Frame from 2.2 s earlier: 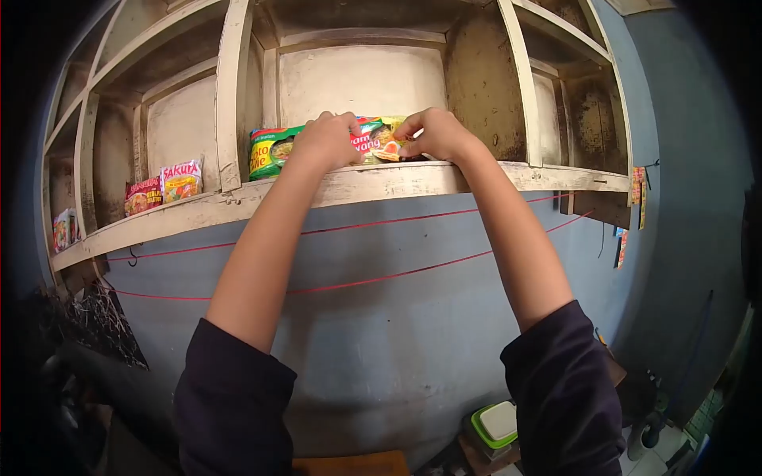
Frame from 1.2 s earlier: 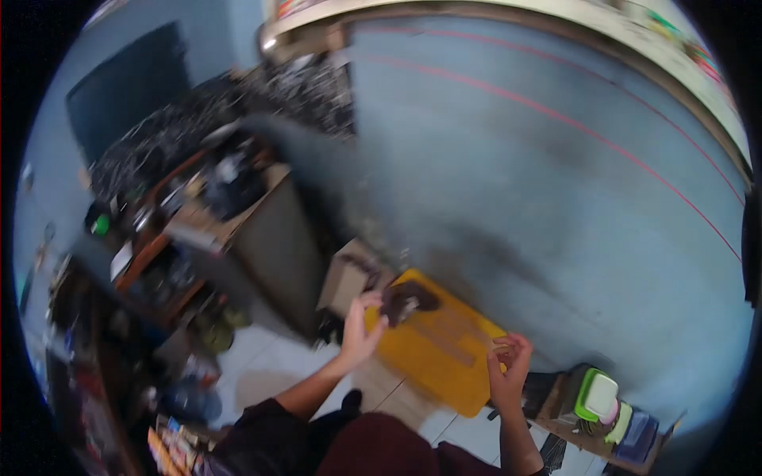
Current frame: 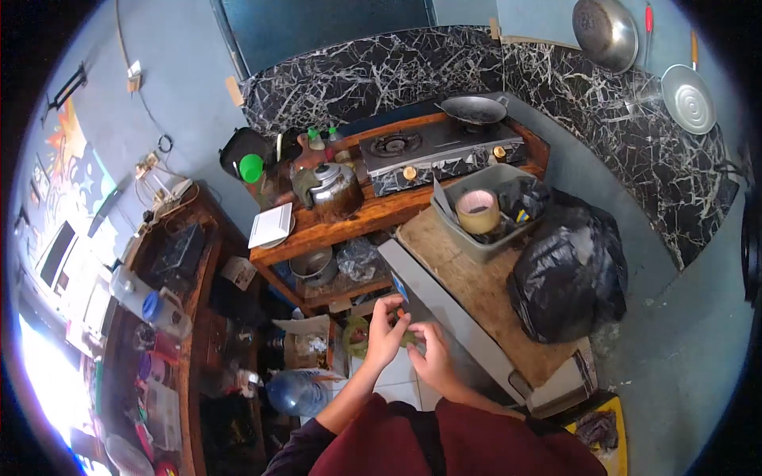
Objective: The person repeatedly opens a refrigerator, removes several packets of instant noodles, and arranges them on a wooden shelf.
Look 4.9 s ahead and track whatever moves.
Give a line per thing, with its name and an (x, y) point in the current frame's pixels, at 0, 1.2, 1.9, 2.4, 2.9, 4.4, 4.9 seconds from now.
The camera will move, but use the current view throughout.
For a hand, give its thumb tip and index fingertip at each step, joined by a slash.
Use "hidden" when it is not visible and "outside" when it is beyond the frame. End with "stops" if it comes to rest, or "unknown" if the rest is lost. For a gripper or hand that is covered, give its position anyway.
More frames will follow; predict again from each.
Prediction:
grey refrigerator door: (450, 319) (395, 408) (466, 475) outside outside (409, 456) (408, 420)
white Indomie Mi Goreng packet: hidden hidden hidden hidden hidden (411, 348) (391, 321)
white and red Indomie Mi Goreng packet: hidden hidden (447, 431) (447, 431) (454, 435) (423, 460) (368, 443)
left hand: (407, 315)/(400, 300) (319, 395)/(329, 402) (379, 379)/(390, 382) (436, 414)/(441, 416) (453, 427)/(456, 427) (425, 307)/(430, 317) (403, 316)/(400, 335)
right hand: (411, 346)/(412, 328) (325, 413)/(348, 421) outside (423, 439)/(431, 442) (450, 446)/(457, 447) outside (368, 473)/(369, 475)

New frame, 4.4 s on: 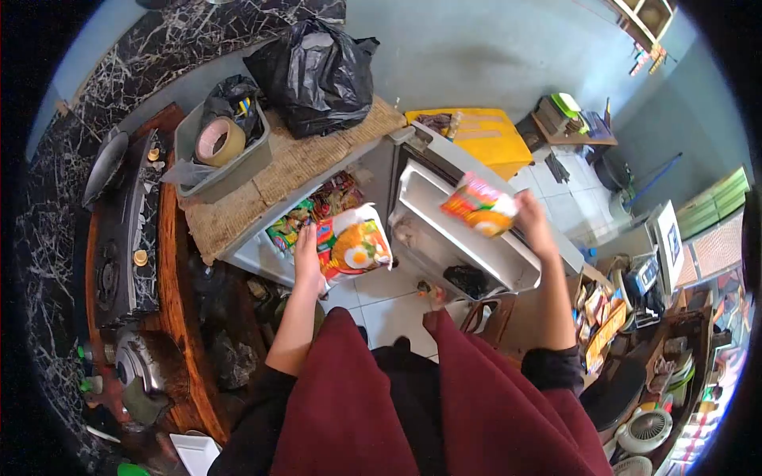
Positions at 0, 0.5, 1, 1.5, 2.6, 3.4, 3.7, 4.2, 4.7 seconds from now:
grey refrigerator door: (473, 236) (442, 227) (368, 230) (336, 179) stops
white Indomie Mi Goreng packet: (354, 244) (323, 262) (236, 254) (308, 232) outside hidden hidden hidden hidden
white and red Indomie Mi Goreng packet: (481, 206) (473, 266) (327, 262) (404, 205) outside hidden hidden hidden hidden
left hand: (307, 225)/(318, 223) (317, 247)/(342, 249) (215, 259)/(234, 236) (270, 221)/(297, 204) outside unknown
right hand: (517, 204)/(514, 205) (505, 258)/(507, 257) (376, 258)/(371, 264) (428, 189)/(397, 188) outside unknown

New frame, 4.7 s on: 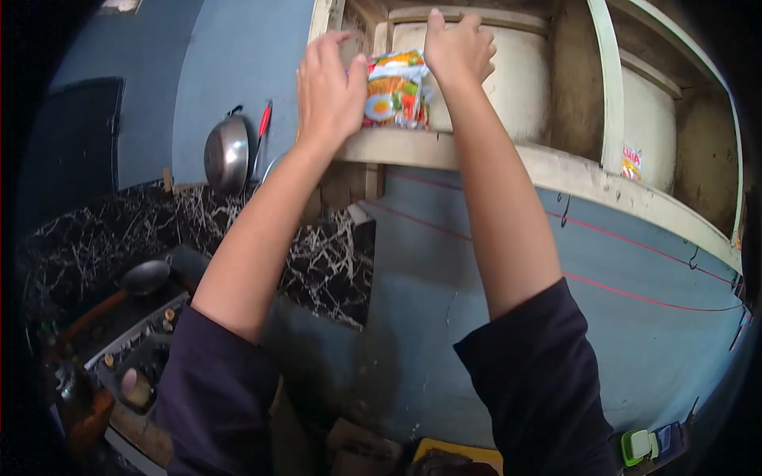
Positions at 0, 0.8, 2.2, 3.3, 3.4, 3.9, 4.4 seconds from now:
green Indomie Soto Mie packet: hidden hidden hidden (189, 459) (189, 459) (220, 457) (194, 462)
left hand: (361, 58)/(345, 36) outside/(148, 468) (121, 451)/(117, 436) outside outside (212, 438)/(217, 441) (213, 437)/(219, 437)
right hand: (434, 18)/(466, 25) outside/(266, 463) (125, 448)/(124, 441) unknown

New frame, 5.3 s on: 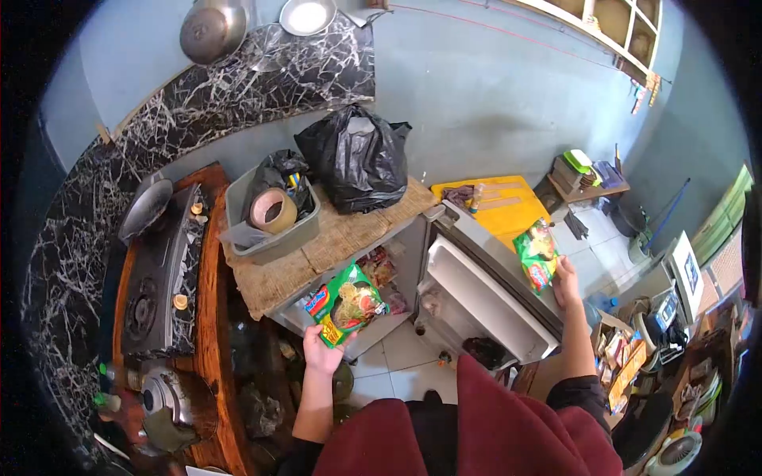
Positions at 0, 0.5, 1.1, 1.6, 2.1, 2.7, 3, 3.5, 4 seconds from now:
grey refrigerator door: (491, 292) (433, 299) (376, 282) stops
green Indomie Soto Mie packet: (344, 305) (338, 314) (337, 287) (548, 169) (571, 104) (585, 50) (595, 13) (575, 2) (573, 5)
green Indomie Soto Mie packet: (538, 253) (408, 313) (442, 239) (592, 173) (607, 132) (601, 62) (602, 29) (588, 19) (586, 19)
left hand: (319, 324)/(333, 308) (317, 326)/(335, 317) (307, 303)/(324, 287) (527, 174)/(532, 171) (563, 99)/(563, 98) (594, 60)/(587, 49) (606, 25)/(599, 12) (587, 19)/(592, 13) (585, 22)/(586, 14)
right hand: (556, 259)/(554, 260) (446, 316)/(450, 318) (475, 250)/(469, 244) (613, 186)/(602, 181) (614, 131)/(608, 129) (602, 61)/(603, 63) (612, 29)/(608, 24) (588, 13)/(584, 14) (588, 19)/(591, 15)

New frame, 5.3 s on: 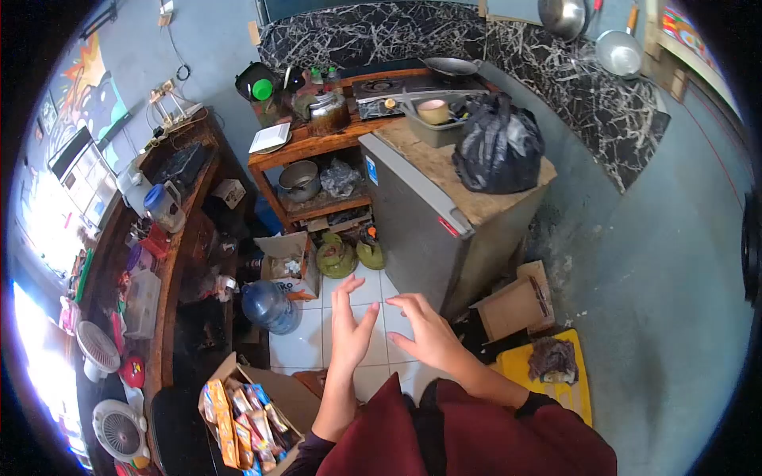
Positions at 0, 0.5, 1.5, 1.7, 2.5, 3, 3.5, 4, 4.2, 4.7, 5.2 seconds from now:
grey refrigerator door: (411, 226) (411, 226) (418, 233) (406, 250) (412, 352) (412, 352) (412, 352) (412, 352) (412, 352) (392, 314) (370, 215)
white and pink Sakura noodle packet: hidden hidden hidden hidden hidden hidden (436, 227) (420, 218) (396, 211) (351, 161) (341, 118)
green Indomie Soto Mie packet: hidden hidden hidden hidden hidden (450, 226) (452, 225) (439, 226) (410, 230) (320, 271) (335, 173)
left hand: (377, 307)/(363, 283) (358, 185)/(355, 170) (352, 157)/(355, 154) (326, 182)/(333, 181) (354, 225)/(367, 221) (430, 230)/(437, 223) (427, 237)/(437, 222) (413, 225)/(417, 221) (389, 210)/(393, 214) (359, 158)/(368, 167) (341, 128)/(354, 131)
right hand: (395, 334)/(394, 301) (363, 162)/(367, 147) (355, 154)/(359, 154) (329, 177)/(335, 176) (335, 270)/(339, 271) (409, 258)/(413, 260) (450, 230)/(459, 232) (432, 223)/(437, 235) (400, 230)/(407, 241) (307, 276)/(320, 291) (319, 174)/(334, 184)

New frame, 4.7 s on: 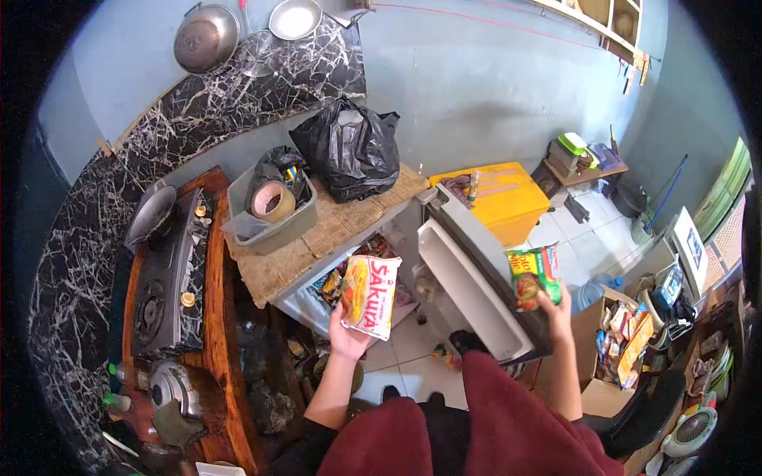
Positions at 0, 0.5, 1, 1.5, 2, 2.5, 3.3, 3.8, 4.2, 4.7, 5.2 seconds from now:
grey refrigerator door: (479, 286) (414, 292) (399, 239) (399, 239) hidden hidden hidden hidden hidden hidden hidden
white and pink Sakura noodle packet: (369, 295) (315, 288) (296, 281) (496, 132) (554, 36) outside outside outside stops
green Indomie Soto Mie packet: (535, 276) (380, 327) (369, 259) (569, 159) (577, 58) outside outside outside (583, 2) outside (573, 2)
left hand: (342, 302)/(360, 287) (298, 316)/(311, 293) (285, 301)/(292, 283) (476, 137)/(484, 130) (549, 39)/(549, 36) outside outside outside (580, 1)/outside (566, 2)/outside (577, 7)/outside
right hand: (539, 293)/(544, 276) (388, 346)/(393, 329) (380, 279)/(380, 267) (588, 168)/(576, 162) (593, 55)/(582, 51) outside outside outside (587, 3)/(598, 3) outside (578, 3)/outside

